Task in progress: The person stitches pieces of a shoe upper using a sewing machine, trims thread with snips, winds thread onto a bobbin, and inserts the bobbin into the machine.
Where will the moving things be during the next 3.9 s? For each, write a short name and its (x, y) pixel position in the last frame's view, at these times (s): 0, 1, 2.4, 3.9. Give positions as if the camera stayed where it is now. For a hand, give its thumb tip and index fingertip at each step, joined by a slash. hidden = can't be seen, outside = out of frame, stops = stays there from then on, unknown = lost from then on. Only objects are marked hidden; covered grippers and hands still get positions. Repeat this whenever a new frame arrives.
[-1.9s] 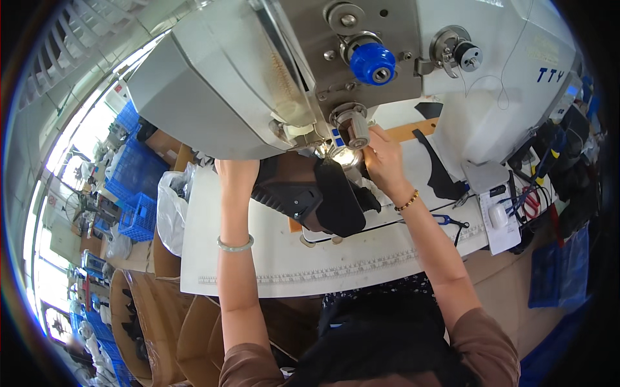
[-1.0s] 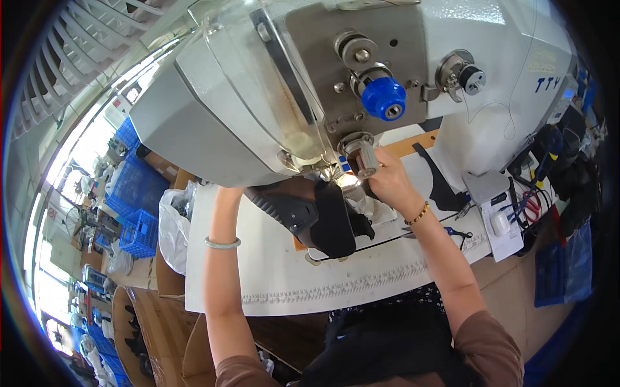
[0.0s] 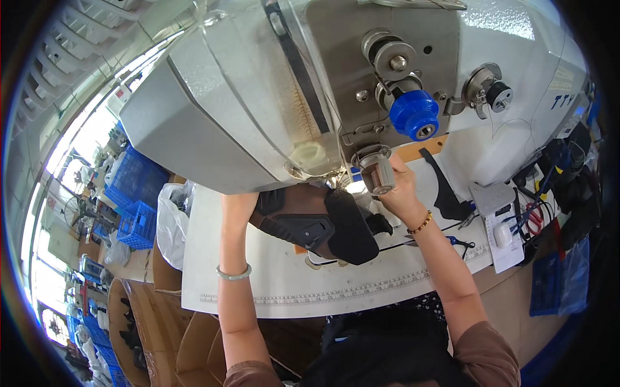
left hand: (254, 170)/(252, 162) (256, 170)/(255, 162) (332, 241)/(334, 218) (344, 245)/(339, 218)
right hand: (367, 175)/(359, 173) (371, 180)/(363, 176) (363, 178)/(361, 176) (353, 222)/(366, 236)

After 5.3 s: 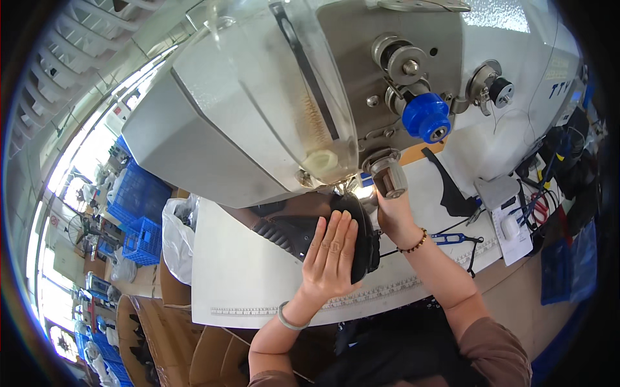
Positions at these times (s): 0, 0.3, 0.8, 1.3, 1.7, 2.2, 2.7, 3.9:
black and brown leather shoe upper: (302, 224) (305, 223) (306, 219) (307, 222) (311, 221) (307, 222) (310, 217) (315, 218)
left hand: (355, 255)/(349, 223) (344, 251)/(346, 220) (331, 254)/(343, 218) (326, 250)/(340, 217) (330, 247)/(338, 214) (329, 255)/(347, 213) (325, 257)/(345, 213) (328, 241)/(333, 211)
right hand: (370, 169)/(368, 175) (368, 169)/(368, 175) (367, 167)/(369, 177) (370, 218)/(376, 217) (350, 229)/(349, 231) (383, 177)/(384, 186) (371, 160)/(368, 171) (376, 194)/(380, 198)

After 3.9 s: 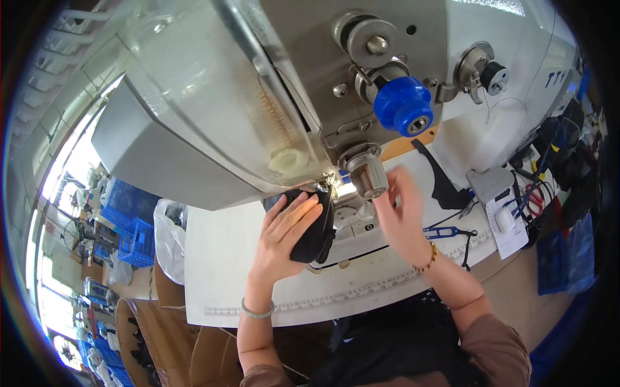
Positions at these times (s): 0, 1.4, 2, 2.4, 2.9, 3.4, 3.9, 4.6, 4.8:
left hand: (317, 239)/(320, 208) (305, 239)/(323, 209) (320, 235)/(324, 211) (310, 236)/(321, 211) (311, 246)/(328, 210) (326, 244)/(330, 208) (340, 267)/(337, 248) (338, 247)/(341, 244) (338, 249)/(338, 250)
right hand: (365, 189)/(370, 193) (335, 228)/(349, 234) (372, 191)/(370, 197) (350, 154)/(357, 179) (350, 158)/(357, 170) (373, 207)/(369, 212) (360, 239)/(348, 240) (357, 230)/(357, 244) (353, 219)/(351, 234)

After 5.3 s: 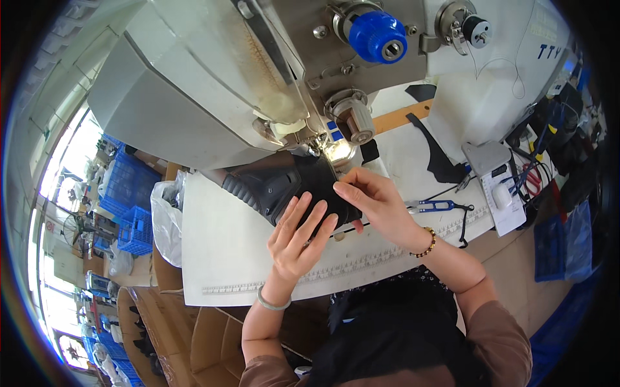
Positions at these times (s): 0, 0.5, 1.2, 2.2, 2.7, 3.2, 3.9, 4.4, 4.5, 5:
black and brown leather shoe upper: (291, 184) (290, 185) (290, 180) (289, 177) (290, 177) (291, 172) (291, 171) (290, 172) (290, 173) (280, 178)
left hand: (329, 219)/(330, 218) (327, 218)/(330, 215) (318, 197)/(321, 194) (337, 197)/(332, 188) (336, 197)/(328, 190) (333, 187)/(324, 179) (331, 182)/(324, 174) (318, 181)/(319, 170) (314, 181)/(321, 171) (310, 182)/(317, 168)
right hand: (342, 185)/(343, 199) (339, 186)/(342, 194) (343, 171)/(358, 171) (360, 180)/(355, 167) (358, 179)/(348, 176) (349, 176)/(347, 163) (344, 173)/(350, 164) (345, 169)/(349, 160) (346, 167)/(350, 161) (348, 155)/(354, 149)

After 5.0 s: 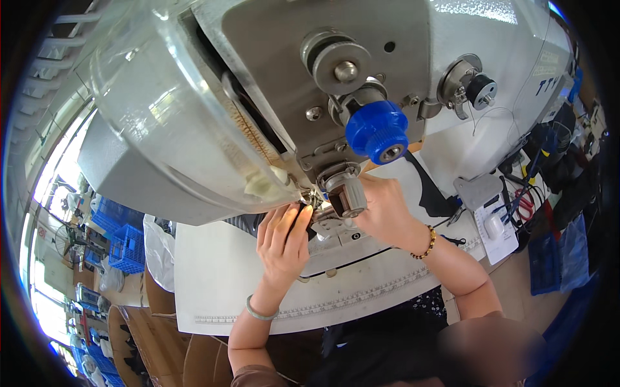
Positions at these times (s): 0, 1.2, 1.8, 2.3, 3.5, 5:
black and brown leather shoe upper: (271, 221) (254, 238) (269, 270) (270, 265) (267, 274) (274, 280)
left hand: (300, 223)/(308, 211) (297, 237)/(294, 213) (304, 233)/(290, 210) (306, 234)/(291, 208) (305, 224)/(290, 216) (310, 229)/(309, 219)
right hand: (338, 198)/(344, 193) (307, 270)/(314, 253) (301, 256)/(298, 248) (307, 241)/(310, 240) (306, 252)/(300, 236) (313, 252)/(313, 248)

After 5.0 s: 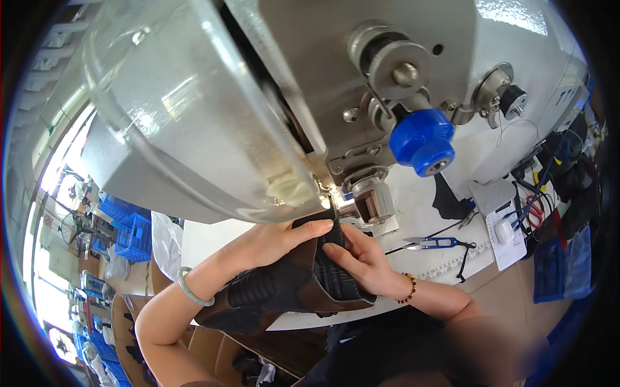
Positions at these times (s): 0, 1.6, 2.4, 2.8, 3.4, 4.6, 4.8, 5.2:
black and brown leather shoe upper: (286, 276) (292, 272) (306, 276) (309, 278) (313, 285) (339, 279) (334, 280) (349, 275)
left hand: (325, 226)/(323, 215) (315, 222)/(317, 203) (317, 217)/(315, 208) (315, 254)/(302, 202) (321, 246)/(313, 210) (320, 218)/(330, 222) (320, 213)/(329, 217) (331, 219)/(333, 219)
right hand: (327, 249)/(327, 245) (334, 259)/(328, 253) (348, 249)/(335, 239) (357, 254)/(338, 238) (346, 251)/(342, 244) (370, 233)/(358, 225) (362, 229)/(349, 219) (376, 225)/(362, 215)

